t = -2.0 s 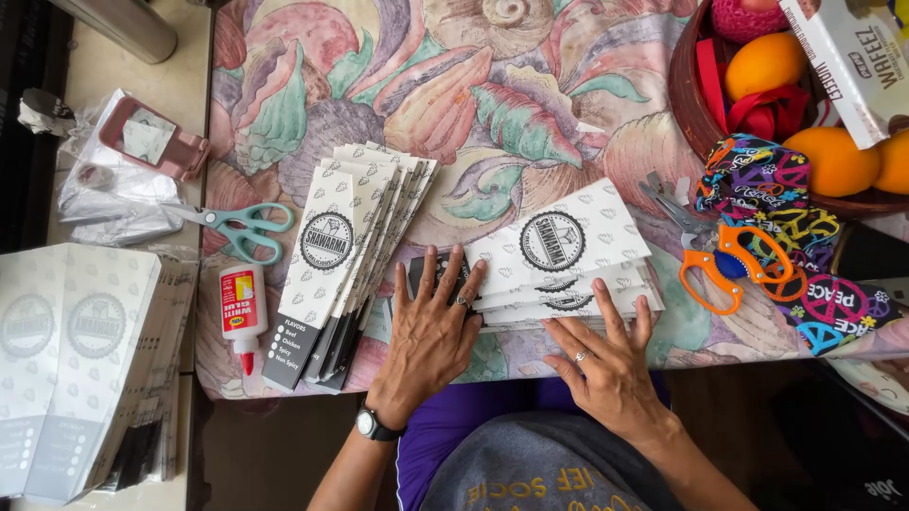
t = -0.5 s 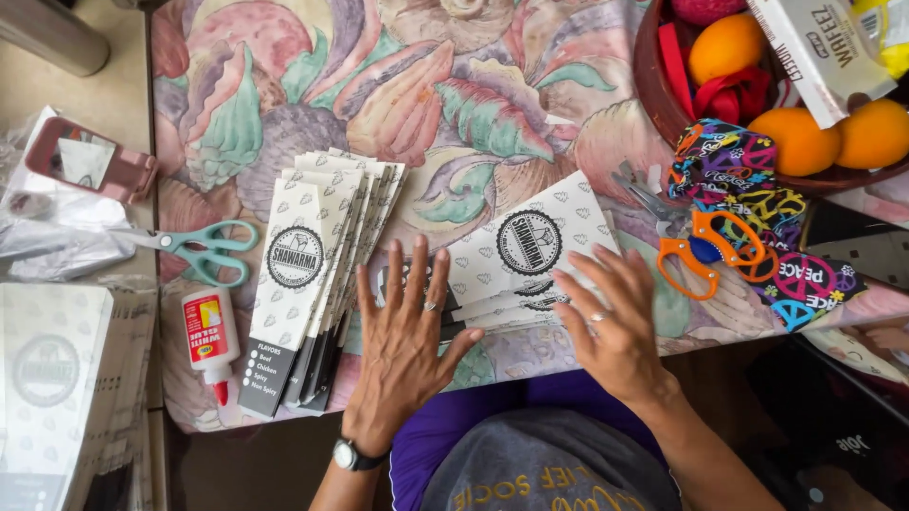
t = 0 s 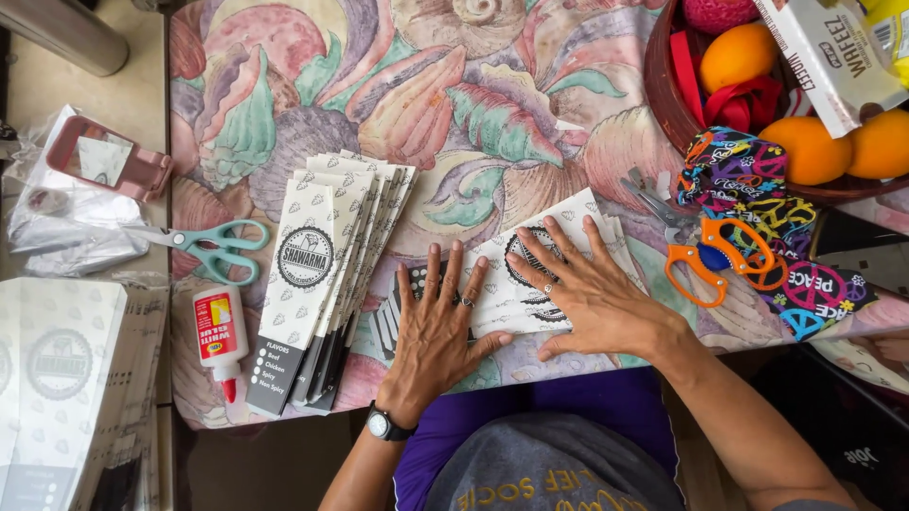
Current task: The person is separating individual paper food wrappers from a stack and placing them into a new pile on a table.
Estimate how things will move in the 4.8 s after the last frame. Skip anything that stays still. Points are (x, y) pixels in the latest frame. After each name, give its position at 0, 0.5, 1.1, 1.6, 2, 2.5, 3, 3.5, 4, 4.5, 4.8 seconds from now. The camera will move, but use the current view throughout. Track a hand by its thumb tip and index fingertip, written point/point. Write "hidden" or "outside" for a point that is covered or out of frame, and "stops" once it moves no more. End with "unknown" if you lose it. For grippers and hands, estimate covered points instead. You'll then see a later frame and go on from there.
folded shawarma paper wrapper: hidden hidden hidden hidden hidden hidden (302, 275) (323, 274) (466, 322) (483, 324) (495, 296)
left hand: (514, 337)/(486, 257) (521, 344)/(492, 260) (470, 344)/(489, 242) (528, 362)/(472, 249) (487, 315)/(462, 263) (483, 319)/(449, 265) (338, 297)/(266, 266) (336, 318)/(261, 261) (462, 387)/(426, 287) (476, 396)/(450, 292) (458, 349)/(461, 343)
right hand: (539, 358)/(506, 255) (528, 369)/(505, 271) (590, 337)/(510, 247) (571, 364)/(510, 247) (502, 318)/(483, 268) (547, 313)/(539, 250) (568, 304)/(556, 237) (581, 261)/(570, 224) (550, 276)/(549, 266) (570, 286)/(567, 267) (581, 288)/(577, 266)

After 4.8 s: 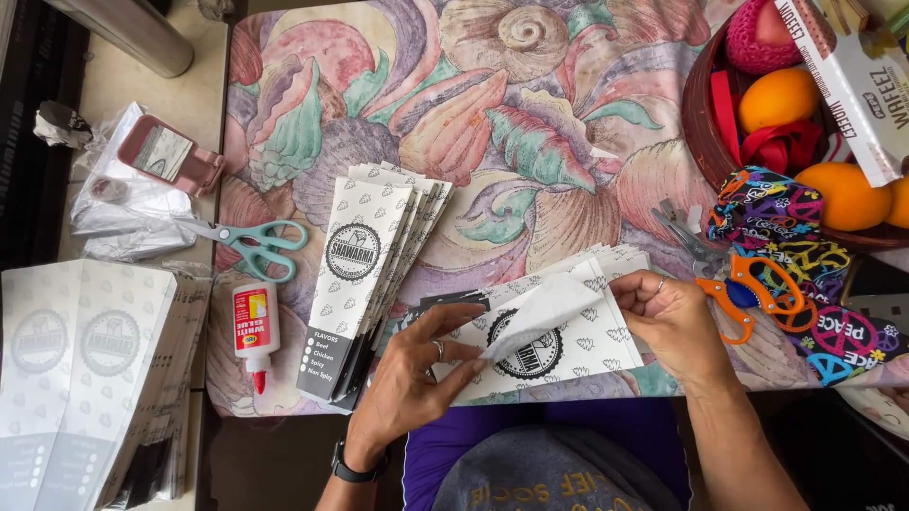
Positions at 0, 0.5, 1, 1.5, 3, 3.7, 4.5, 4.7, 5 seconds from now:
stack of folded shawarma wrappers: (547, 277) (547, 277) (547, 277) (547, 277) (540, 313) (523, 335) stops
folded shawarma paper wrapper: (525, 315) (507, 293) (528, 315) (547, 311) (539, 295) (537, 338) stops
folded shawarma paper wrapper: (547, 352) (529, 348) (800, 351) (607, 180) (608, 183) (580, 157) (552, 333) (551, 342) (544, 340)
left hand: (487, 363)/(489, 358) (458, 277)/(460, 281) (489, 295)/(533, 276) (510, 310)/(514, 291) (435, 334)/(438, 296) (507, 335)/(497, 314) (521, 370)/(513, 355) (519, 354)/(513, 348) (511, 350)/(509, 345)
right hand: (607, 313)/(604, 291) (626, 333)/(611, 337) outside/(908, 279) (686, 212)/(687, 212) (607, 323)/(599, 269) (623, 182)/(622, 183) (589, 366)/(590, 324) (589, 333)/(586, 322) (569, 352)/(570, 344)

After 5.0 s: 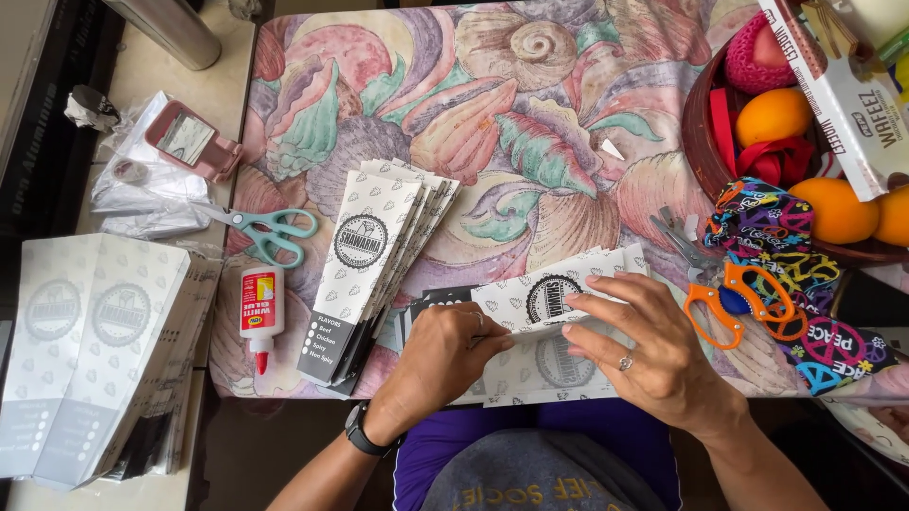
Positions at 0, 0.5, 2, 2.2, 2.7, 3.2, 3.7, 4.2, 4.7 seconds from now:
folded shawarma paper wrapper: (537, 363) (540, 364) hidden hidden (559, 382) (552, 374) (531, 313) (517, 248) (539, 300)
folded shawarma paper wrapper: hidden hidden hidden hidden hidden hidden (564, 378) (577, 419) hidden
folded shawarma paper wrapper: (543, 331) (547, 327) (586, 435) (576, 412) (566, 354) (552, 399) (606, 453) (605, 485) (581, 438)
left hand: (510, 341)/(508, 337) (520, 353)/(507, 342) (532, 353)/(510, 339) (525, 353)/(526, 348) (535, 377)/(519, 375) (536, 376)/(518, 372) (498, 265)/(484, 266) (498, 250)/(486, 256) (543, 344)/(519, 312)
right hand: (565, 342)/(567, 331) (558, 344)/(569, 305) (682, 447)/(676, 444) (661, 419)/(664, 413) (621, 357)/(624, 357) (638, 352)/(623, 365) (702, 478)/(677, 451) outside/(685, 502) (690, 444)/(662, 438)

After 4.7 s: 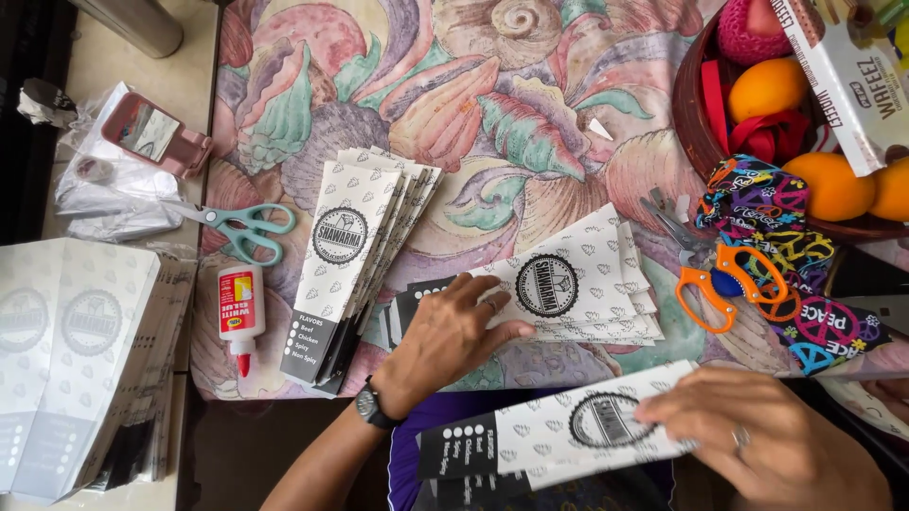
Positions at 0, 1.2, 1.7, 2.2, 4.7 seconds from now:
folded shawarma paper wrapper: hidden (605, 352) (678, 257) (629, 277) (524, 269)
folded shawarma paper wrapper: hidden (493, 369) (411, 288) (354, 267) (354, 267)
left hand: (530, 333)/(505, 300) (454, 434)/(497, 331) (390, 363)/(392, 264) (494, 346)/(475, 261) (492, 338)/(477, 325)
right hand: (681, 432)/(653, 425) (648, 319)/(648, 293) (818, 267)/(865, 201) (743, 278)/(758, 242) (585, 281)/(586, 285)

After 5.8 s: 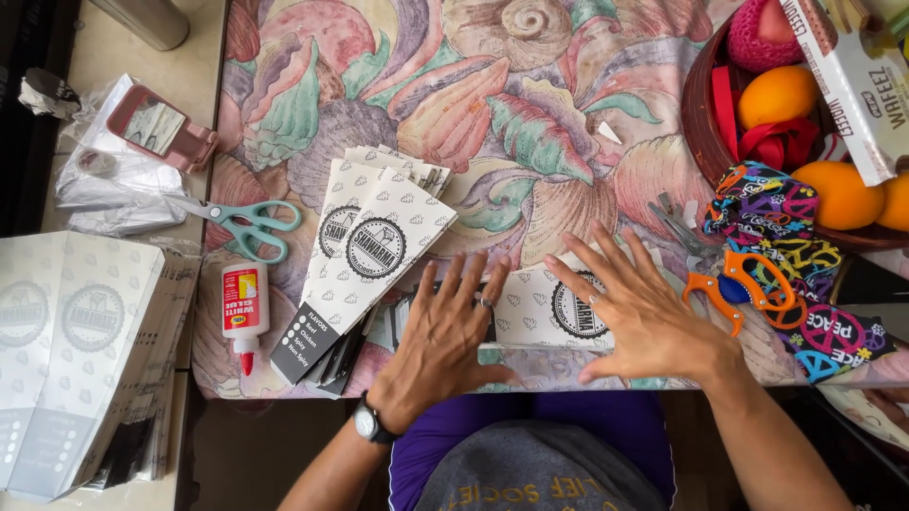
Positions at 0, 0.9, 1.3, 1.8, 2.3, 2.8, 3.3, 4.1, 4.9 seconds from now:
folded shawarma paper wrapper: (547, 305) (540, 325) (540, 325) (540, 325) (540, 325) (540, 325) hidden hidden hidden
folded shawarma paper wrapper: (365, 270) (365, 266) (362, 265) (530, 276) (565, 291) (541, 278) (543, 323) hidden hidden
folded shawarma paper wrapper: hidden hidden hidden hidden (544, 359) (677, 483) (575, 303) (529, 308) (534, 317)
folded shawarma paper wrapper: hidden hidden hidden hidden hidden hidden hidden (344, 260) (337, 239)
left hand: (513, 379)/(505, 260) (399, 301)/(358, 270) (335, 287)/(336, 282) (481, 330)/(468, 324) (522, 309)/(509, 304) (507, 243)/(502, 244) (545, 356)/(531, 322) (486, 344)/(495, 281) (336, 270)/(333, 290)
right hand: (580, 369)/(547, 262) (603, 333)/(610, 262) (632, 324)/(623, 258) (628, 326)/(658, 306) (610, 322)/(606, 341) (801, 502)/(763, 500) (691, 300)/(664, 315) (589, 361)/(550, 269) (556, 359)/(538, 284)

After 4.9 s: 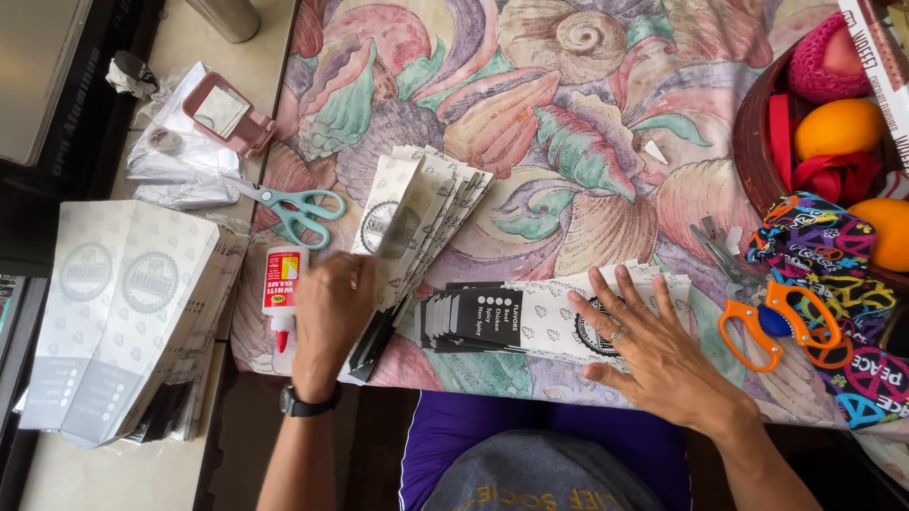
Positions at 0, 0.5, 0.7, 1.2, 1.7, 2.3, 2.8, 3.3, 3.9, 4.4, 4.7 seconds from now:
folded shawarma paper wrapper: (391, 234) (562, 255) (563, 288) (582, 292) (562, 273) (575, 306) (573, 307) (569, 306) (567, 312) (565, 316) (564, 319)
folded shawarma paper wrapper: (378, 231) (561, 269) (564, 325) (578, 333) (702, 487) (628, 161) (634, 169) stops
left hand: (374, 261)/(369, 280) (459, 291)/(457, 294) (481, 308)/(475, 306) (506, 332)/(487, 326) (524, 238)/(516, 237) (552, 327)/(562, 329) (542, 336)/(538, 322) (505, 339)/(521, 334) (512, 338)/(512, 342) (512, 336)/(523, 344) (516, 337)/(526, 348)
right hand: (583, 371)/(571, 294) (651, 271)/(709, 194) (665, 278)/(695, 252) (673, 326)/(694, 305) (867, 493)/(839, 405) (722, 213)/(714, 194) (593, 333)/(588, 312) (597, 344)/(596, 339) (601, 344)/(599, 340) (604, 346)/(601, 348) (603, 346)/(602, 348)

